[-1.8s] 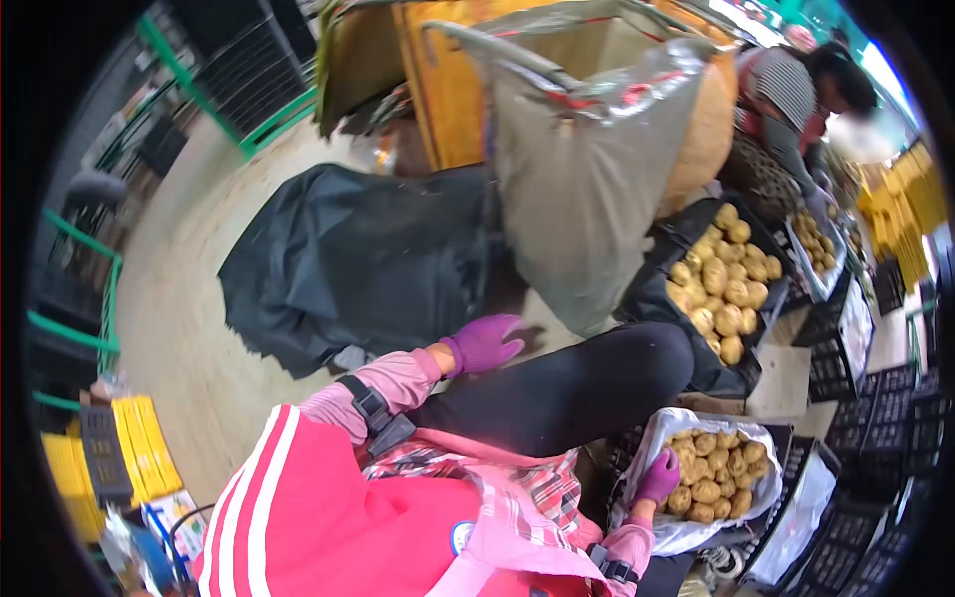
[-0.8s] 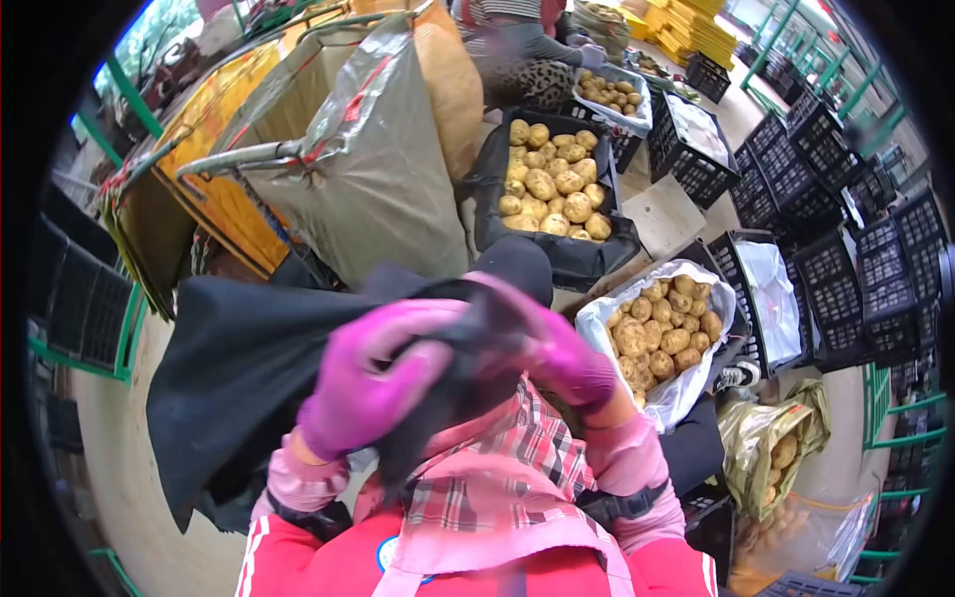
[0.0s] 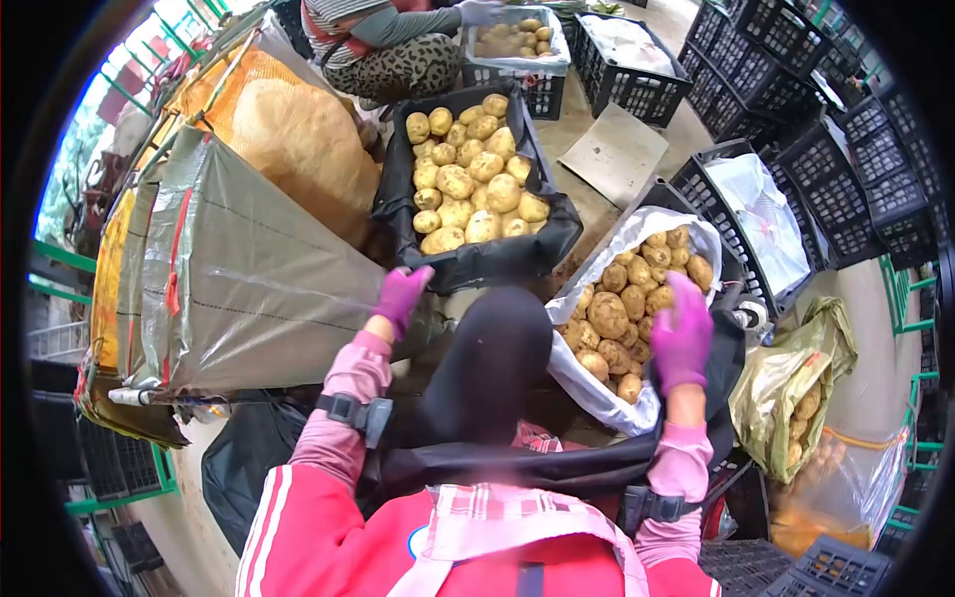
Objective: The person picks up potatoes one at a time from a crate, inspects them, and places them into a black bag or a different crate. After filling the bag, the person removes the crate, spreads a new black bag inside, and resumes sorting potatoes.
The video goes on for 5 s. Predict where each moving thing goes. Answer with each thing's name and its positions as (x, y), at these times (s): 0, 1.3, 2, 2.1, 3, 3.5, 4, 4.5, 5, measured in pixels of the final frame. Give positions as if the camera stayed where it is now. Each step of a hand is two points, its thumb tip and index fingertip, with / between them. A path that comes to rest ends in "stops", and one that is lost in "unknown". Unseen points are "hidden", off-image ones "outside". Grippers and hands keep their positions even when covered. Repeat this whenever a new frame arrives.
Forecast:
empty dark plastic crate: (828, 570) (828, 570) (828, 570) (828, 570) (828, 570) (828, 570) (828, 570) outside hidden
black liner bag filled with potatoes: (472, 187) (471, 191) (461, 187) (462, 186) (450, 164) (469, 171) stops
left hand: (431, 273)/(420, 273) (444, 273)/(445, 257) (462, 267)/(464, 254) (467, 267)/(469, 255) (476, 209)/(465, 223) (393, 169)/(392, 166) (546, 77)/(529, 34) outside outside
right hand: (665, 310)/(673, 275) (482, 290)/(491, 301) (475, 263)/(483, 261) (477, 261)/(492, 260) (440, 151)/(454, 183) (577, 175)/(576, 162) unknown

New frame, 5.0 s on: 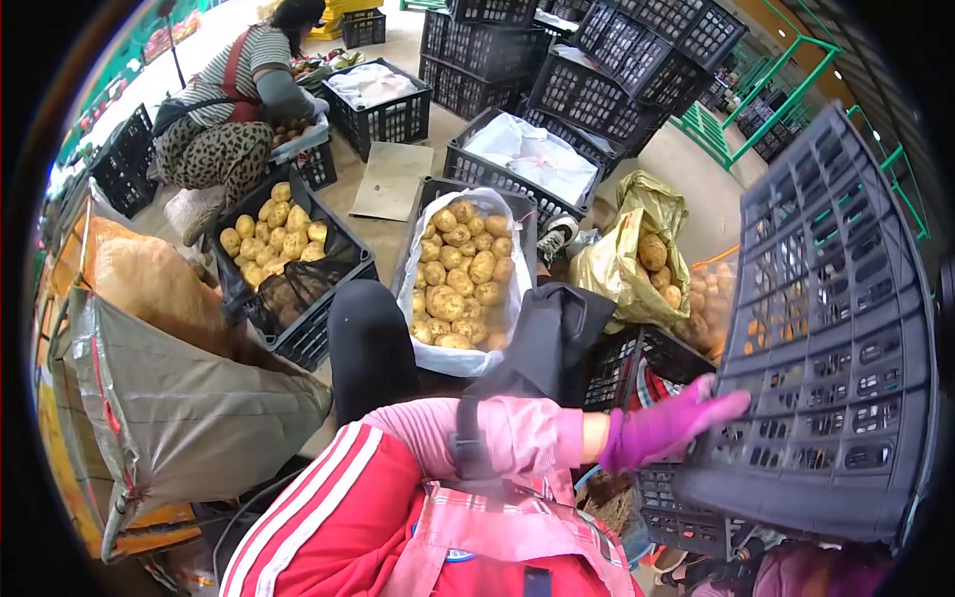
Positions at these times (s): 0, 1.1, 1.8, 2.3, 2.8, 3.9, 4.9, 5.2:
black fabric liner bag: (545, 343) (487, 393) (413, 235) (482, 177) (574, 89) (400, 112) (445, 201) (432, 159)
empty dark plastic crate: (821, 336) (507, 225) (517, 154) (475, 226) stops
left hand: (736, 401)/(727, 401) (455, 424)/(452, 414) (280, 211)/(282, 175) (466, 71)/(475, 48) (461, 108)/(451, 62) (288, 112)/(300, 111) (432, 132)/(441, 116) (378, 120)/(380, 102)

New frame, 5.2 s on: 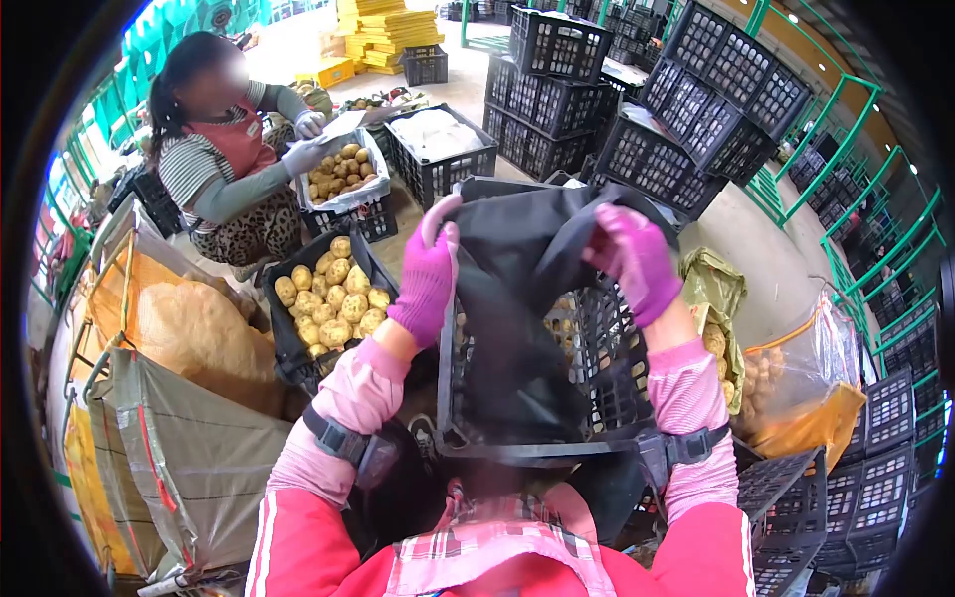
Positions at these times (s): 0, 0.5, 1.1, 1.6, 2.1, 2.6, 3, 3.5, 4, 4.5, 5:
black fabric liner bag: (515, 291) (597, 335) (526, 295) (565, 290) (533, 262) (533, 278) (538, 313) (535, 307) (507, 319) (544, 328) (553, 328)
left hand: (453, 226)/(455, 201) (578, 262)/(572, 242) (425, 210)/(433, 218) (429, 229)/(420, 238) (433, 167)/(416, 176) (417, 260)/(409, 238) (517, 290)/(540, 235) (495, 306)/(517, 255) (393, 303)/(407, 277) (506, 433)/(543, 393) (445, 361)/(467, 349)
right hand: (608, 206)/(597, 209) (574, 233)/(579, 210) (615, 255)/(612, 245) (713, 219)/(714, 224) (632, 202)/(631, 192) (653, 263)/(655, 245) (546, 287)/(548, 289) (547, 280)/(550, 274) (575, 388)/(563, 359) (640, 398)/(610, 357) (645, 389)/(646, 384)

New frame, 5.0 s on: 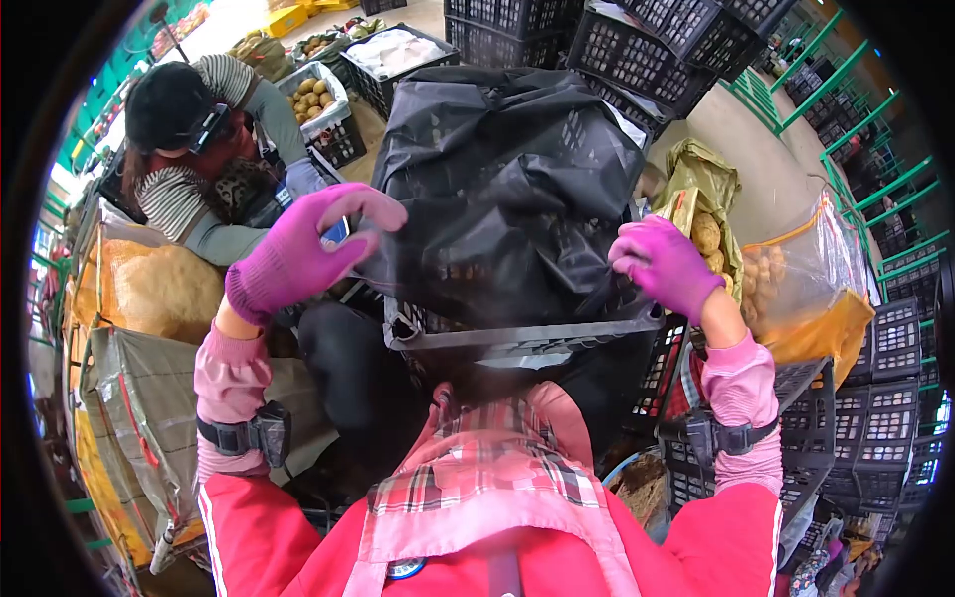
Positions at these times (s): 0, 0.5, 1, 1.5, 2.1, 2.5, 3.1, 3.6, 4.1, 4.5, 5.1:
black fabric liner bag: (507, 201) (543, 201) (515, 245) (484, 232) (530, 218) (490, 203) (486, 246) (492, 246) (480, 198) (486, 198) (474, 207)
empty dark plastic crate: (515, 231) (515, 231) (515, 231) (515, 231) (533, 214) (499, 193) (492, 229) (500, 221) (484, 191) (488, 190) (483, 195)
left hand: (369, 238)/(391, 221) (418, 262)/(425, 258) (400, 390)/(398, 372) (379, 270)/(354, 226) (355, 250)/(356, 220) (378, 269)/(374, 224) (384, 257)/(390, 231) (387, 262)/(384, 230) (379, 270)/(374, 232) (376, 269)/(370, 228) (335, 251)/(342, 220)
right hand: (623, 264)/(624, 259) (748, 248)/(744, 248) (648, 352)/(649, 346) (502, 208)/(493, 166) (455, 185)/(463, 158) (476, 163)/(492, 150) (489, 173)/(500, 169) (503, 294)/(518, 287) (514, 330)/(514, 328) (457, 205)/(450, 178) (640, 237)/(671, 198)

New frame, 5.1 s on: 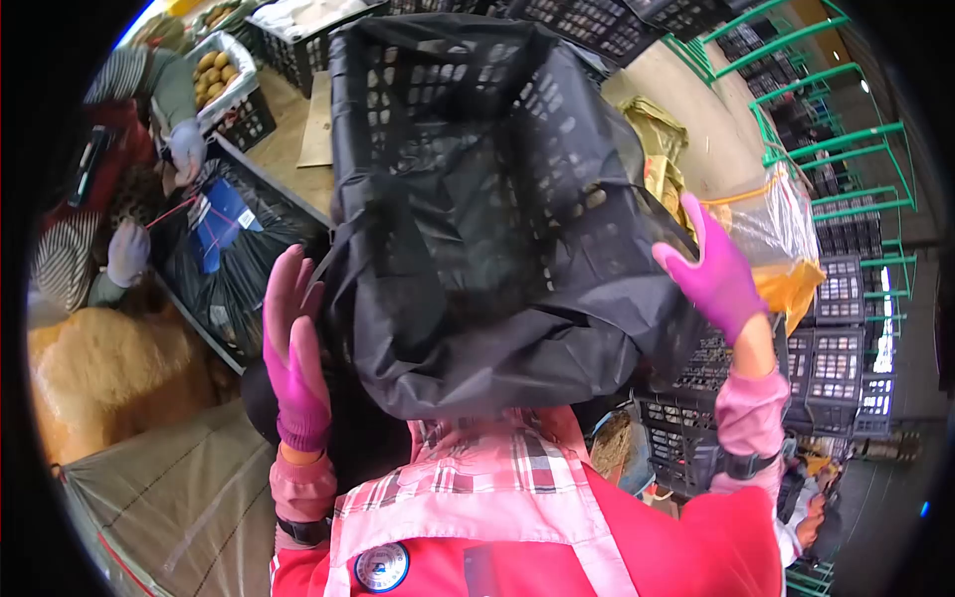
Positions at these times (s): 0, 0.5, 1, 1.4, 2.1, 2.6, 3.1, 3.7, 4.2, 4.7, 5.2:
black fabric liner bag: (485, 224) (474, 218) (489, 223) (486, 200) (495, 201) (491, 201) (476, 207) (294, 163) (229, 230) (229, 235) (213, 246)
empty dark plastic crate: (485, 201) (496, 208) (497, 215) (474, 193) (473, 185) (481, 185) (481, 190) (256, 154) (198, 218) (197, 229) (186, 231)
left hand: (300, 318)/(287, 255) (469, 409)/(491, 355) (461, 415)/(453, 344) (380, 441)/(329, 364) (394, 419)/(370, 346) (400, 316)/(344, 258) (362, 372)/(295, 261) (209, 425)/(132, 379) (149, 376)/(109, 358) (129, 358)/(115, 343) (174, 443)/(169, 433)
right hand: (661, 248)/(686, 201) (613, 267)/(596, 267) (530, 300)/(530, 288) (466, 343)/(467, 335) (434, 191)/(436, 177) (630, 267)/(647, 225) (637, 256)/(644, 225) (471, 145)/(468, 96) (280, 139)/(277, 120) (260, 143)/(260, 132) (319, 137)/(313, 141)

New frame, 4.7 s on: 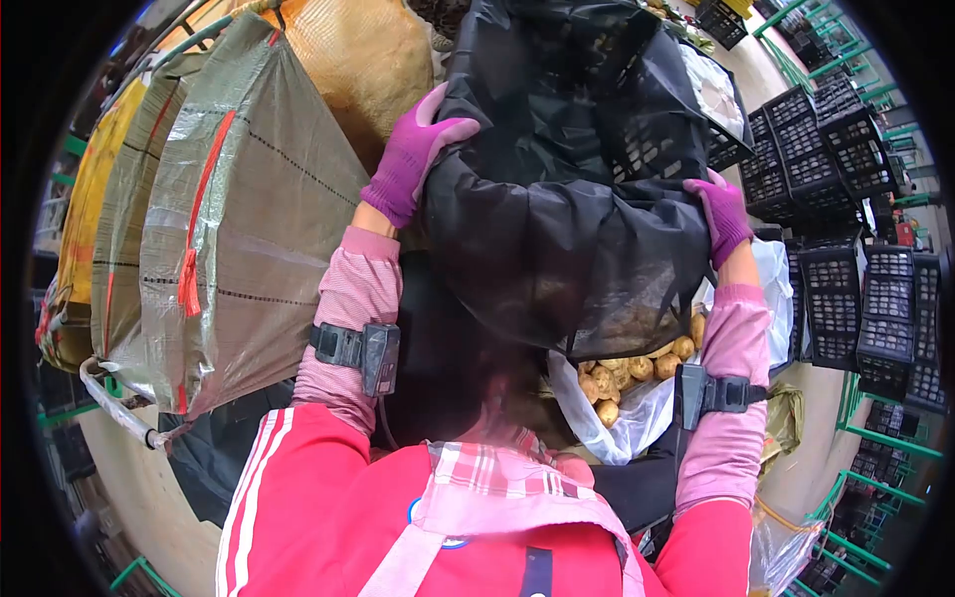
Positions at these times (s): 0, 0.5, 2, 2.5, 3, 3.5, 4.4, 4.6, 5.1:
black fabric liner bag: (567, 164) (565, 160) (612, 157) stops
empty dark plastic crate: (567, 134) (572, 128) (596, 140) stops
large yellow potato: hidden hidden hidden hidden (709, 352) (737, 355) (708, 123) (691, 117) (746, 333)
left hand: (474, 119)/(458, 90) (398, 202)/(392, 188) (676, 356)/(700, 340) (702, 378)/(724, 364) (723, 332)/(698, 300) (727, 339)/(763, 311) (713, 72)/(713, 84) (692, 56)/(716, 98) (750, 262)/(744, 283)
right hand: (689, 181)/(685, 170) (716, 234)/(698, 219) (654, 357)/(660, 349) (606, 335)/(630, 342) (711, 376)/(719, 357) (738, 374)/(770, 357) (747, 406)/(746, 389) (734, 408)/(733, 393) (758, 390)/(785, 350)

